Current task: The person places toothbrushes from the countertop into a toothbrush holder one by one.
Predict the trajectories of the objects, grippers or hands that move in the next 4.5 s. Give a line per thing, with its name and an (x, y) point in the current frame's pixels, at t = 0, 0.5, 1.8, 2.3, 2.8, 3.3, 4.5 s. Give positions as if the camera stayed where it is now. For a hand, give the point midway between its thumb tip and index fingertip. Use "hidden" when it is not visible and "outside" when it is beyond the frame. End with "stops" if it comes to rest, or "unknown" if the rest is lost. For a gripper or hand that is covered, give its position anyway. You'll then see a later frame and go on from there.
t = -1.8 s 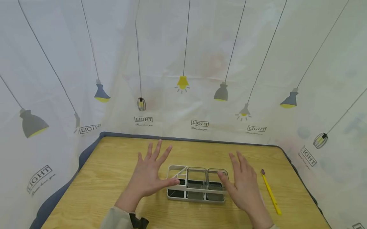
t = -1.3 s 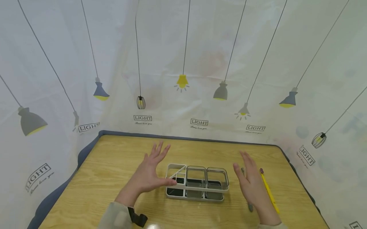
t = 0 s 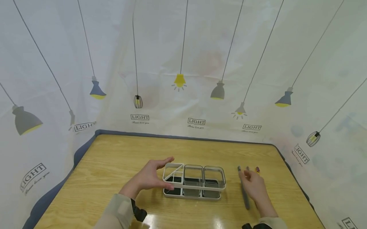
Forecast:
gray toothbrush: (243, 188) (243, 188) hidden (242, 183) (242, 176) (242, 168) (207, 153)

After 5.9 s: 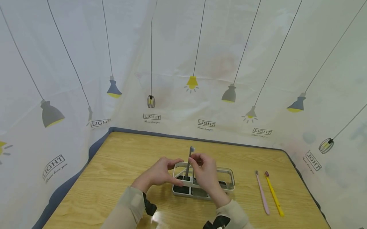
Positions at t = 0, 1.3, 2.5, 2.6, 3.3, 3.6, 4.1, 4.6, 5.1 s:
pink toothbrush: (262, 192) (262, 192) (262, 192) (262, 192) (263, 193) (263, 193) (264, 193) (263, 190) (263, 183)
right hand: (189, 156) (189, 163) (254, 167) (255, 169) (256, 180) (255, 179) (256, 180) (257, 173) (257, 167)

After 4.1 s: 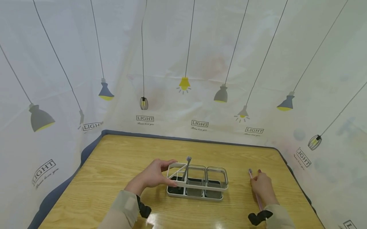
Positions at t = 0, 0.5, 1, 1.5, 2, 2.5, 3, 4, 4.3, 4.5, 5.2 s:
pink toothbrush: (256, 191) (255, 188) (255, 181) (252, 172) (246, 162) (235, 156) (221, 151) (194, 149) (186, 155) (184, 160) (179, 171)
right hand: (249, 178) (250, 172) (249, 165) (248, 158) (243, 150) (233, 145) (220, 141) (194, 141) (187, 145) (184, 150) (178, 160)

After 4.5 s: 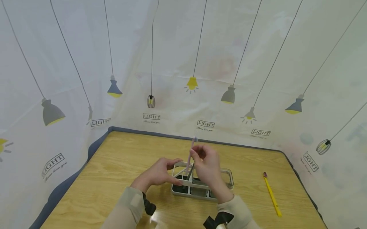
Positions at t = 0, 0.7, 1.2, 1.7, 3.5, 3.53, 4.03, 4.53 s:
pink toothbrush: (190, 159) (185, 170) (184, 172) stops
right hand: (190, 149) (185, 159) (184, 163) (194, 159) (264, 179) (264, 180) (265, 179) (262, 172)

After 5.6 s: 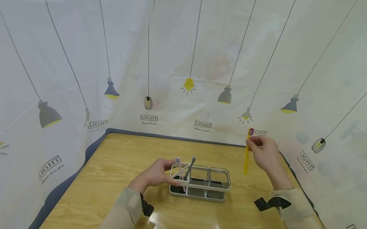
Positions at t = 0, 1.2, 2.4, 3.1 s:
yellow toothbrush: (247, 153) (204, 155) (188, 176) hidden
right hand: (244, 139) (205, 144) (190, 168) unknown

